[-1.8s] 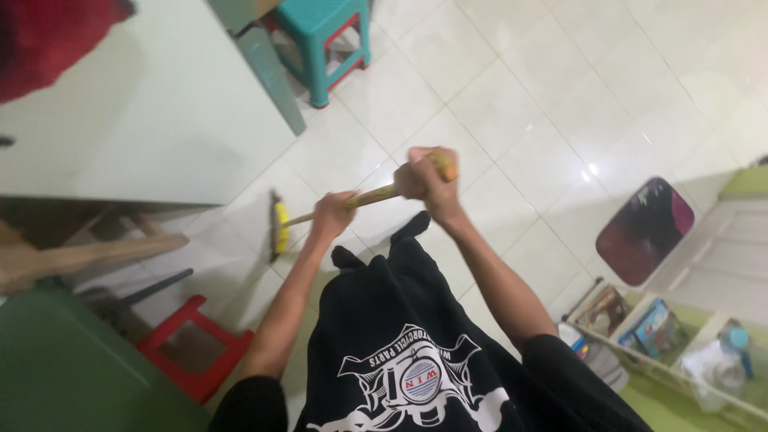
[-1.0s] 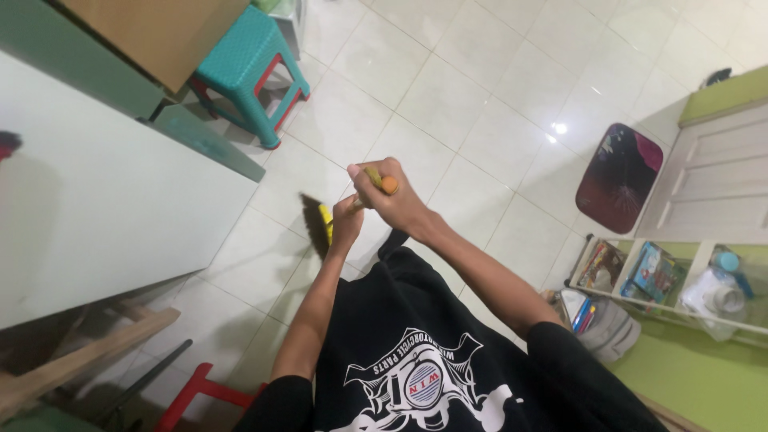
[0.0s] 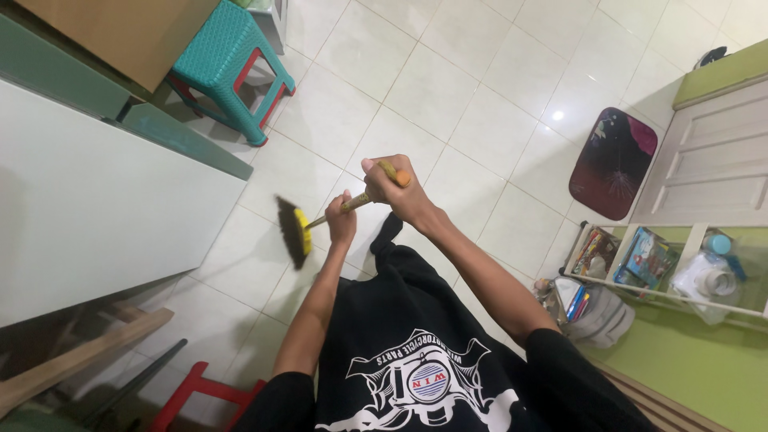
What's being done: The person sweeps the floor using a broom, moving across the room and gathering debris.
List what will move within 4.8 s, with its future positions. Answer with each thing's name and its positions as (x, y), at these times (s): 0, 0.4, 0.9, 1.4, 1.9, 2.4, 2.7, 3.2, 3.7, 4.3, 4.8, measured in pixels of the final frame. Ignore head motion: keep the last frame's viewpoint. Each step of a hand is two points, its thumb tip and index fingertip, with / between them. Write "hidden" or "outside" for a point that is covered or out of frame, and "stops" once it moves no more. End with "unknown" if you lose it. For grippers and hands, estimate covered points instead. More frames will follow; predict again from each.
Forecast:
yellow broom with long patterned handle: (344, 209) (376, 201) (319, 242) (329, 209) (370, 135) (398, 110) (388, 127) (443, 81) (404, 57) outside outside
left hand: (349, 191)/(349, 209) (382, 186)/(373, 199) (324, 240)/(319, 232) (340, 203)/(347, 209) (387, 129)/(388, 138) (388, 132)/(383, 136) (376, 143)/(378, 144) (430, 101)/(432, 106) (383, 88)/(386, 92) outside (438, 12)/(427, 17)
right hand: (364, 161)/(389, 188) (402, 165)/(429, 197) (352, 203)/(378, 224) (343, 169)/(371, 191) (357, 104)/(385, 133) (479, 31)/(495, 71) (448, 65)/(460, 95) (490, 21)/(501, 60) outside/(478, 19) outside outside

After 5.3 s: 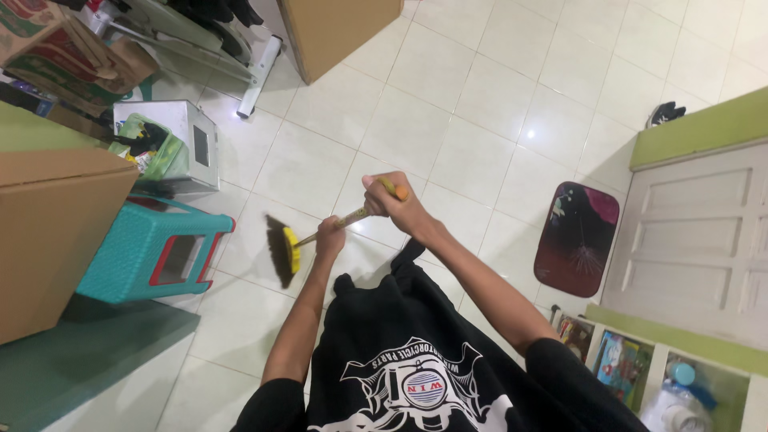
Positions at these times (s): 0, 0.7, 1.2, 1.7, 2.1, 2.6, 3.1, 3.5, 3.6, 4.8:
yellow broom with long patterned handle: (337, 224) (378, 173) (389, 168) (449, 99) (356, 108) (333, 97) (374, 47) (346, 66) (359, 58) (457, 4)
left hand: (340, 220)/(341, 224) (366, 187)/(367, 191) (380, 179)/(380, 184) (431, 123)/(428, 132) (351, 136)/(341, 134) (339, 129)/(339, 133) (376, 92)/(373, 97) (344, 101)/(342, 108) (355, 94)/(354, 100) (440, 57)/(433, 57)
right hand: (366, 178)/(389, 203) (426, 112)/(451, 137) (425, 101)/(446, 127) (493, 15)/(507, 56) (411, 16)/(434, 45) outside/(383, 22) outside outside outside outside

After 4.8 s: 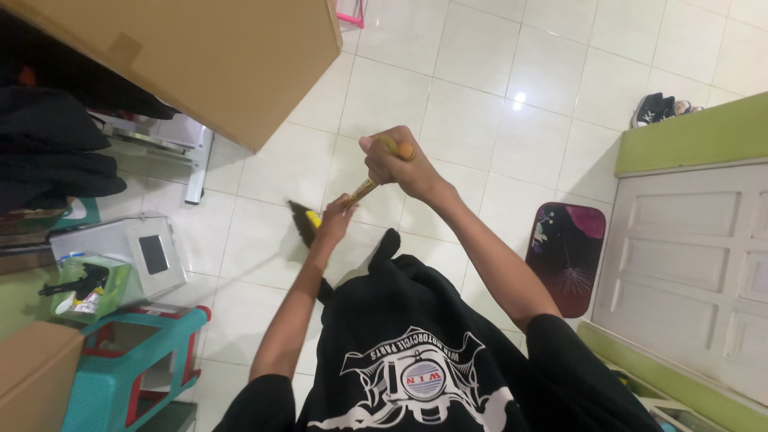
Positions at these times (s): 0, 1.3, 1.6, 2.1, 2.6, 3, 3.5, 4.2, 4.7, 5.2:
yellow broom with long patterned handle: (349, 200) (380, 123) (408, 53) (385, 70) (395, 78) (424, 59) (384, 95) (511, 8) (529, 29) outside
left hand: (358, 205)/(351, 204) (382, 136)/(377, 140) (416, 87)/(412, 91) (378, 109)/(375, 102) (394, 107)/(390, 115) (418, 96)/(410, 100) (375, 130)/(370, 128) (478, 55)/(476, 48) (494, 74)/(487, 75) (566, 21)/(562, 18)
right hand: (366, 141)/(398, 162) (412, 37)/(439, 67) outside/(444, 6) outside outside/(445, 0) outside outside/(459, 17) outside outside outside

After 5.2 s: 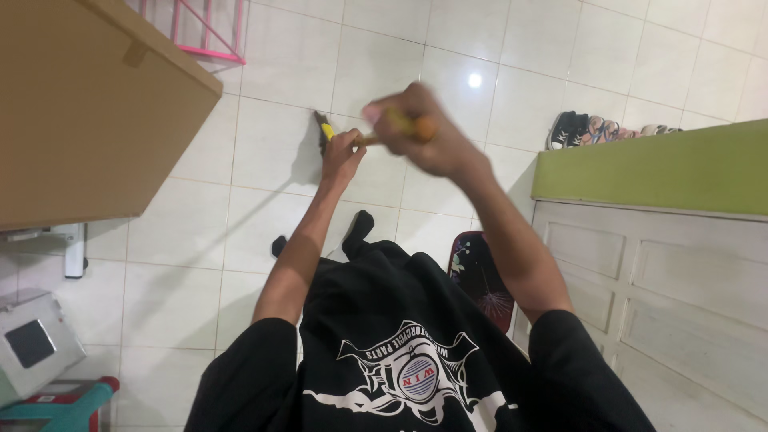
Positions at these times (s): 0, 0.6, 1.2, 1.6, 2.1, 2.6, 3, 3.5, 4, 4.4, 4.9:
yellow broom with long patterned handle: (362, 140) (363, 167) (387, 129) (458, 54) (452, 49) outside outside outside outside outside outside
left hand: (365, 147)/(362, 142) (352, 175)/(349, 172) (372, 142)/(371, 147) (427, 81)/(420, 89) (419, 84)/(412, 91) (478, 18)/(468, 27) (466, 37)/(455, 38) outside (546, 3)/(537, 4) (552, 12)/(544, 11) outside
right hand: (374, 121)/(404, 143) (407, 130)/(443, 149) (434, 67)/(459, 96) outside outside outside outside outside outside outside outside

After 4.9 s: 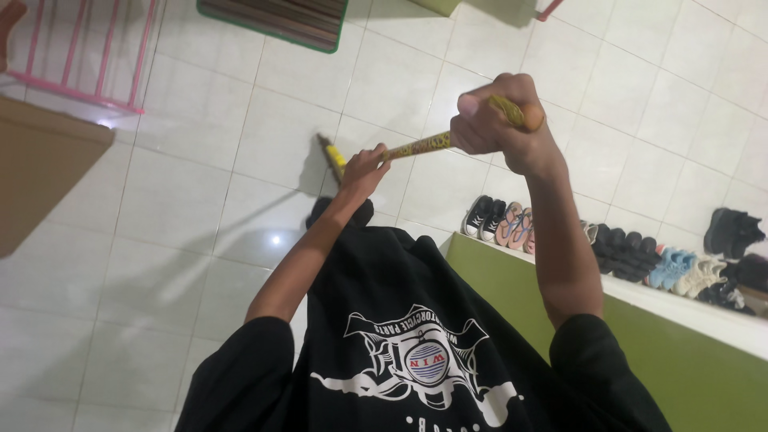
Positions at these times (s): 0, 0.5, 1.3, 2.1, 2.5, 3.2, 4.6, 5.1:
yellow broom with long patterned handle: (402, 151) (354, 189) (404, 164) (453, 107) (509, 57) (469, 59) outside outside
left hand: (389, 160)/(382, 157) (359, 202)/(350, 202) (404, 164)/(395, 162) (432, 123)/(423, 121) (464, 81)/(457, 76) (427, 93)/(422, 92) outside outside
right hand: (468, 108)/(506, 141) (374, 117)/(383, 152) (442, 142)/(446, 178) (521, 33)/(537, 69) outside/(624, 13) outside outside outside

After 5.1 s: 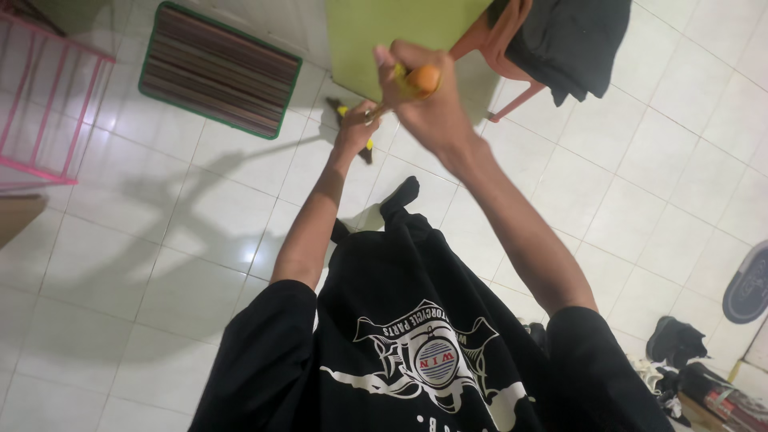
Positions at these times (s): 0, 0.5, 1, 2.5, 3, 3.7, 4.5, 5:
yellow broom with long patterned handle: (374, 113) (500, 131) (599, 219) outside outside outside outside outside
left hand: (378, 117)/(373, 112) (338, 103)/(340, 88) (625, 220)/(640, 181) outside outside outside outside outside
right hand: (377, 54)/(401, 89) (622, 63)/(600, 96) (679, 172)/(640, 201) outside outside outside outside outside

